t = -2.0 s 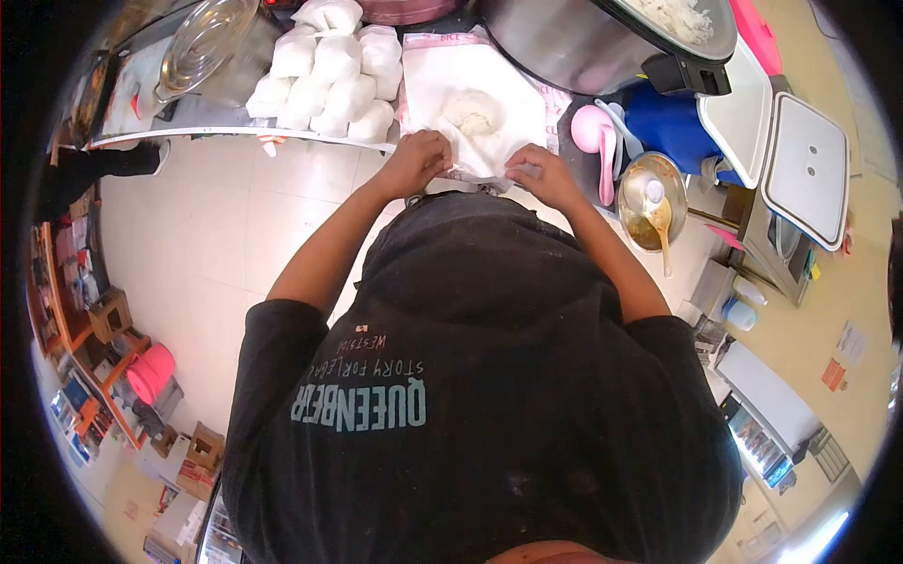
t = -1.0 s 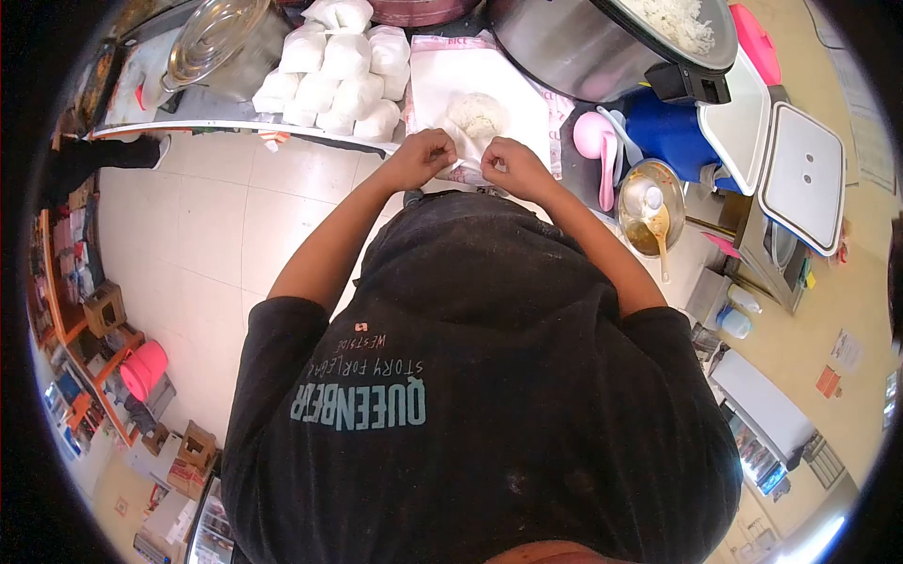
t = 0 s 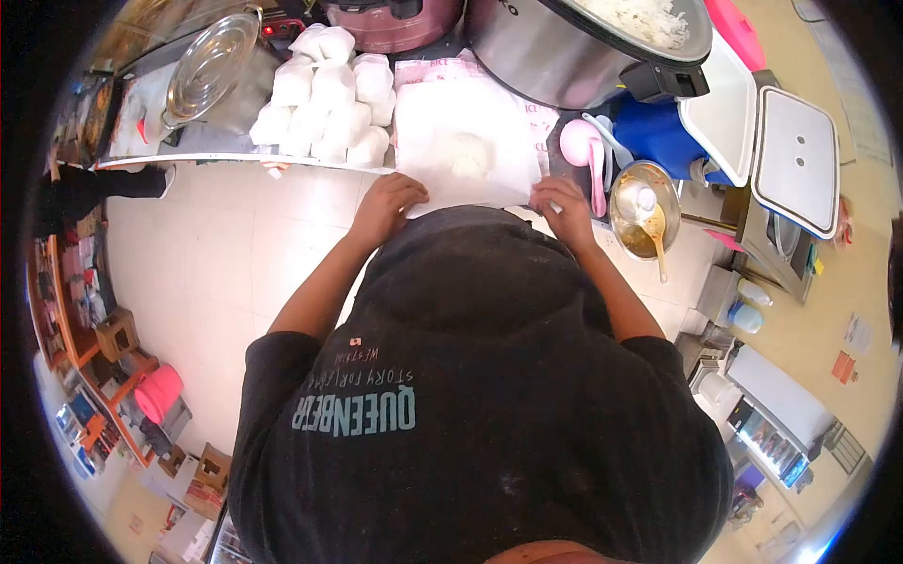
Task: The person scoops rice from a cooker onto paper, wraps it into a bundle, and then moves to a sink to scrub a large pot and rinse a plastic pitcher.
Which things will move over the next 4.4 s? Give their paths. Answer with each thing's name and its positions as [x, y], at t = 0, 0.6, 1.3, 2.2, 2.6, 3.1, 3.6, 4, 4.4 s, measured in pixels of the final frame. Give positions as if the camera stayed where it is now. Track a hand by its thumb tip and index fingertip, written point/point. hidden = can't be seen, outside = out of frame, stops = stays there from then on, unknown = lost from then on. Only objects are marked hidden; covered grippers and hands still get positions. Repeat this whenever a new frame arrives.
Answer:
white paper wrapper with rice portion: [468, 166] [471, 163] [478, 158] [474, 160] [482, 167] [496, 166] [469, 162] stops
left hand: [415, 205]/[422, 199] [415, 142]/[411, 155] [449, 122]/[442, 100] [401, 162]/[404, 160] [472, 172]/[484, 131] [462, 181]/[483, 149] [439, 169]/[443, 162] [446, 143]/[446, 132] [443, 153]/[445, 148]
right hand: [535, 203]/[538, 198] [524, 142]/[534, 152] [536, 154]/[546, 147] [536, 168]/[533, 158] [538, 167]/[536, 156] [551, 164]/[549, 145] [495, 176]/[495, 168] [495, 159]/[486, 135] [495, 160]/[494, 158]

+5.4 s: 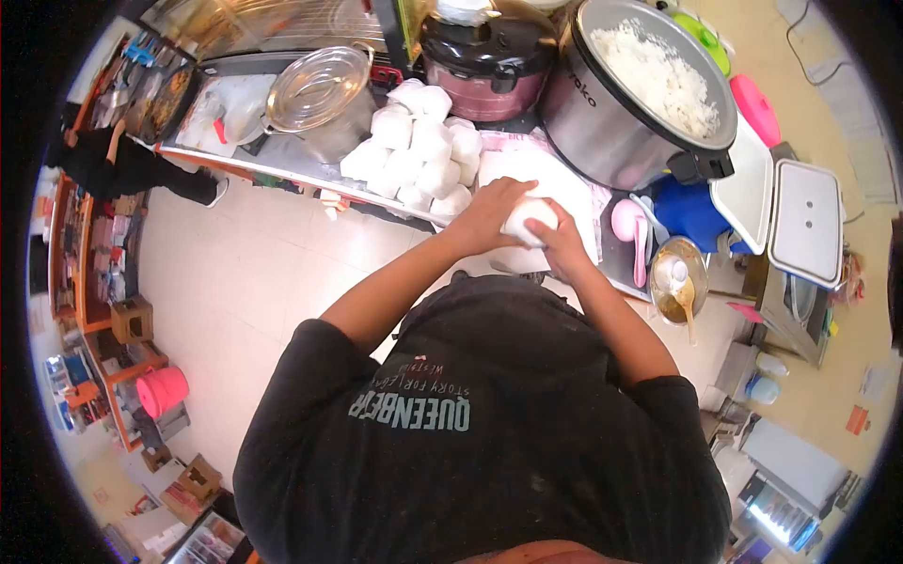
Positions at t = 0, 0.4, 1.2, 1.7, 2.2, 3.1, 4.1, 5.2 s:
white paper wrapper with rice portion: [529, 220] [436, 188] hidden hidden hidden hidden hidden hidden
yellow sponge: hidden hidden hidden hidden hidden [835, 328] [835, 328] [842, 298]
left hand: [521, 241]/[534, 190] [408, 214]/[416, 171] [558, 309]/[584, 290] [650, 435]/[661, 427] [658, 360]/[657, 353] [745, 462]/[742, 458] [783, 304]/[773, 298] [797, 299]/[797, 288]
right hand: [526, 220]/[524, 205] [441, 173]/[443, 160] [596, 420]/[587, 406] [610, 497]/[609, 492] [628, 519]/[628, 516] [759, 484]/[761, 475] [830, 338]/[830, 335] [845, 312]/[841, 303]

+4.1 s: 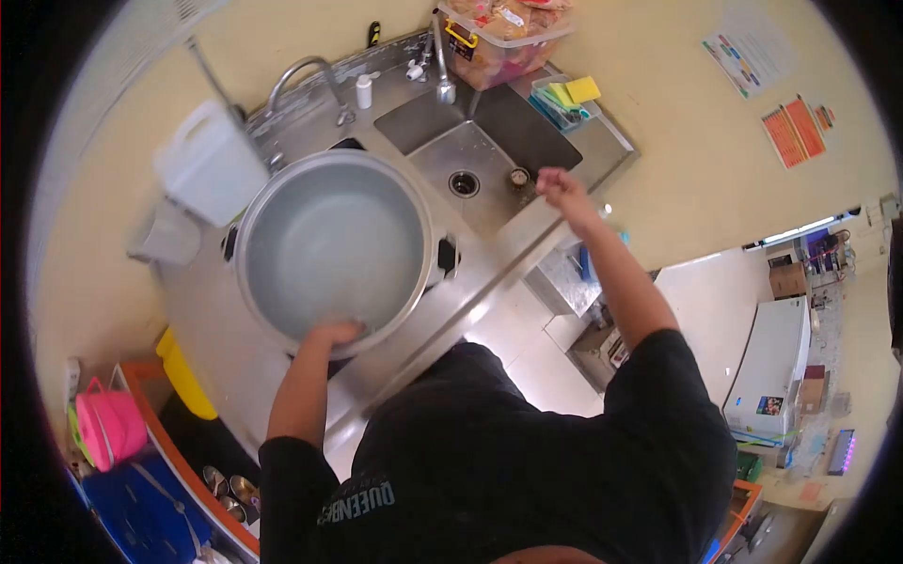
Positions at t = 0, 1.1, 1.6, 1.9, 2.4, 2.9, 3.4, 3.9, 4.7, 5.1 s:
yellow sponge: [581, 89] [487, 78] [337, 211] [335, 217] [348, 268] [370, 269] [361, 240] [370, 266] [366, 332] [298, 328]
pale green sponge: [560, 96] [521, 85] [382, 185] [369, 168] [363, 240] [553, 80] [557, 96] stops
left hand: [365, 325]/[358, 326] [352, 307]/[339, 288] [344, 221]/[335, 221] [341, 242]/[328, 236] [355, 295]/[347, 281] [368, 290]/[362, 278] [368, 258]/[357, 251] [384, 285]/[366, 267] [256, 367]/[235, 364] [256, 366]/[236, 363]
right hand: [538, 186]/[538, 174] [529, 80]/[507, 78] [389, 188]/[364, 192] [384, 160]/[368, 160] [360, 237]/[355, 222] [568, 77]/[558, 82] [573, 92]/[572, 93] [357, 261]/[358, 263] [378, 332]/[391, 333] [309, 345]/[310, 342]

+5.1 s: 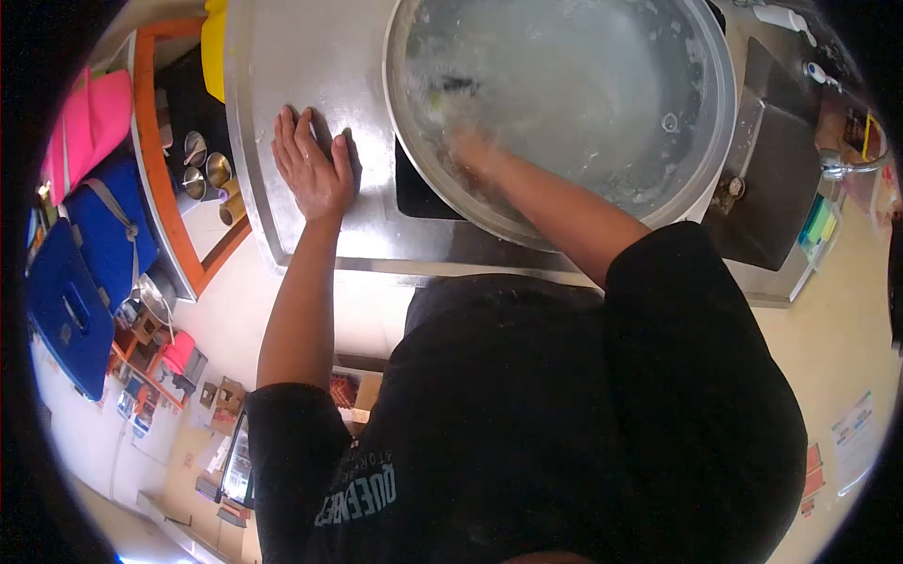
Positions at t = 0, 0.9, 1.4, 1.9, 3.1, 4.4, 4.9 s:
yellow sponge: [440, 110] [426, 62] hidden hidden [559, 200] hidden hidden
right hand: [436, 142]/[437, 128] [417, 75]/[417, 76] [426, 122]/[424, 113] [423, 100]/[430, 96] [572, 215]/[584, 215] [688, 74]/[685, 66] [643, 152]/[649, 141]

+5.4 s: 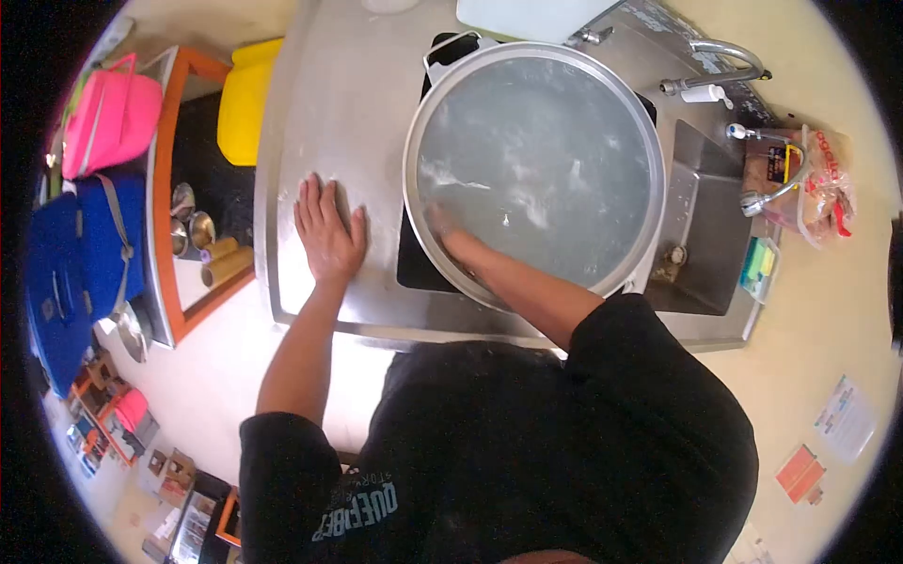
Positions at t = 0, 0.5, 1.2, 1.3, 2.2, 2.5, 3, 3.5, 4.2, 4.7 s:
yellow sponge: hidden [538, 63] [417, 139] [415, 159] [503, 80] hidden hidden hidden hidden hidden
right hand: [432, 207]/[427, 214] [577, 65]/[558, 48] [445, 113]/[445, 111] [436, 133]/[424, 132] [521, 69]/[523, 64] [568, 93]/[544, 79] [623, 212]/[629, 200] [464, 268]/[470, 260] [563, 183]/[574, 177] [486, 250]/[490, 241]

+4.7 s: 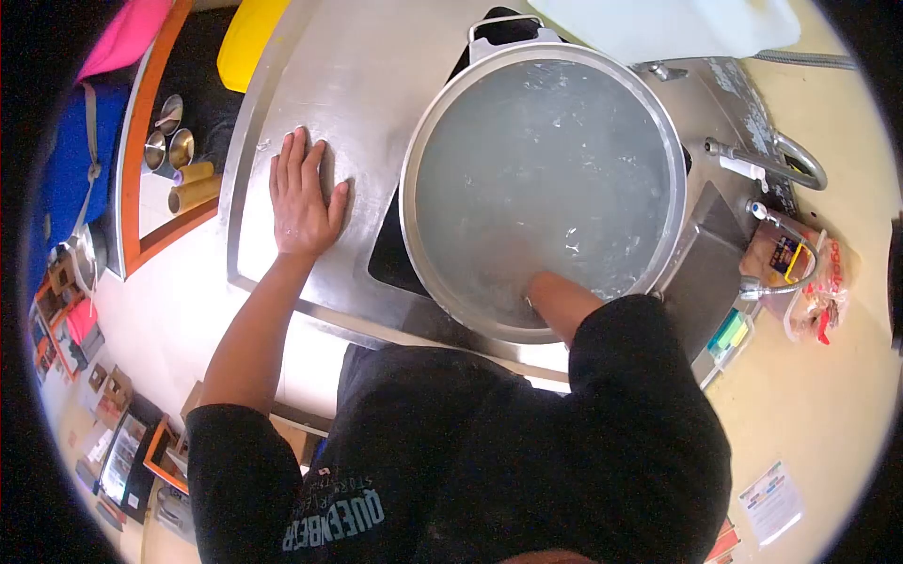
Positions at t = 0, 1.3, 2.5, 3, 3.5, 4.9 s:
right hand: [470, 252]/[477, 241] [446, 166]/[450, 158] [452, 176]/[459, 156] [560, 218]/[568, 203] [444, 269]/[441, 245] [457, 276]/[454, 252]

